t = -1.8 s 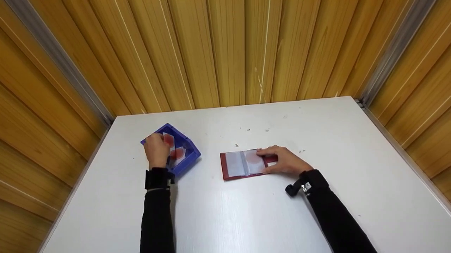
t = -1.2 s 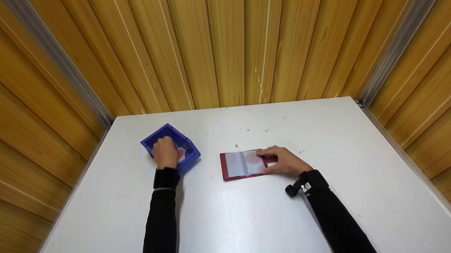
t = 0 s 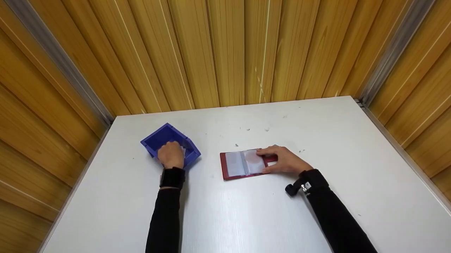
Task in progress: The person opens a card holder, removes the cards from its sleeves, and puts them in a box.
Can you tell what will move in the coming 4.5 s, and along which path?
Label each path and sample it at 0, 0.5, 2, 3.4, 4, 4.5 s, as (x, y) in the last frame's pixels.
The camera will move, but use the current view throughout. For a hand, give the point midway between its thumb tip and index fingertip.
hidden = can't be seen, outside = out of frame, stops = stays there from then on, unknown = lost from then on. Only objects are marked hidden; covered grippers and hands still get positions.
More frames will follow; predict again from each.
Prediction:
left hand: (180, 151) (180, 150) (234, 155) (238, 150) (244, 165) (249, 163)
right hand: (263, 165) (263, 165) (263, 165) (253, 159) (257, 165) (261, 164)

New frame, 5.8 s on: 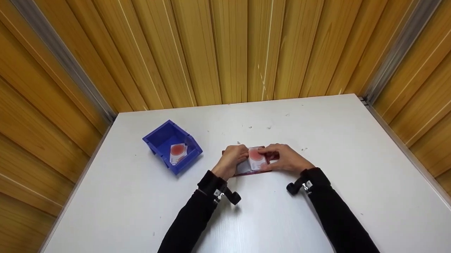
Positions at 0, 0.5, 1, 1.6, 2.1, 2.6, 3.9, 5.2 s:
white card with red circle: (256, 158) (258, 158) (258, 158) (257, 157) (255, 157) (249, 157) (237, 142) (204, 128)
left hand: (253, 152) (257, 155) (257, 157) (257, 156) (254, 155) (249, 156) (234, 141) (201, 129)

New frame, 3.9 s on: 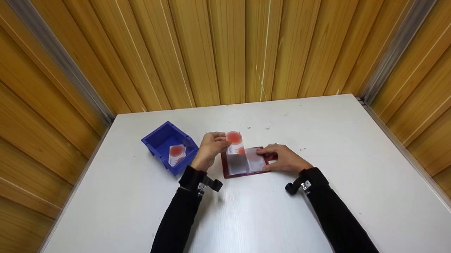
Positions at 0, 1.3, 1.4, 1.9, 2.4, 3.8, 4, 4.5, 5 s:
white card with red circle: (235, 143) (202, 129) (198, 129) (173, 131) (169, 143) hidden hidden hidden (176, 154)
left hand: (233, 141) (200, 130) (196, 129) (169, 133) (168, 144) (180, 147) (182, 147) (180, 142) (238, 159)

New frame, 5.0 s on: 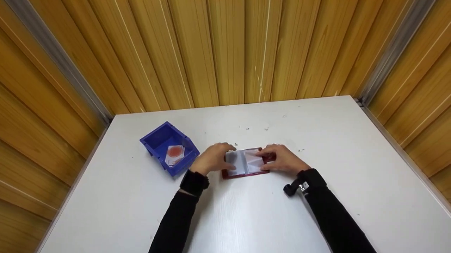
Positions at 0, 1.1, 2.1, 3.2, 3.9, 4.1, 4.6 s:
left hand: (237, 160) (238, 159) (241, 166) (252, 159) (250, 154) (251, 155) (254, 160)
right hand: (262, 165) (257, 153) (259, 164) stops

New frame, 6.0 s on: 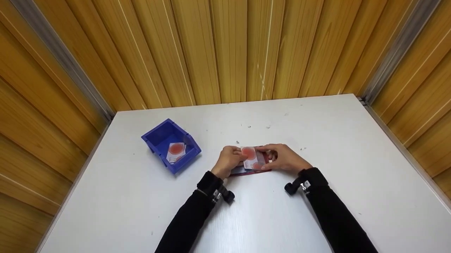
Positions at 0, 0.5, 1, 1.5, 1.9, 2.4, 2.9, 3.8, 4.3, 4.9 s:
white card with red circle: (250, 157) (243, 157) (235, 145) (200, 126) (165, 127) (161, 136) (172, 143) hidden hidden (179, 152)
left hand: (250, 158) (242, 156) (233, 144) (199, 126) (161, 128) (159, 133) (175, 142) (184, 148) (184, 146) (231, 151)

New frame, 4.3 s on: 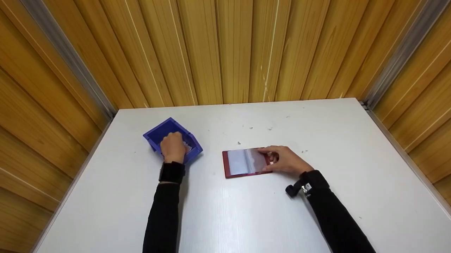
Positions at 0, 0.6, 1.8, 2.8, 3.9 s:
left hand: (186, 145) (233, 152) (243, 166) (240, 146) (243, 167)

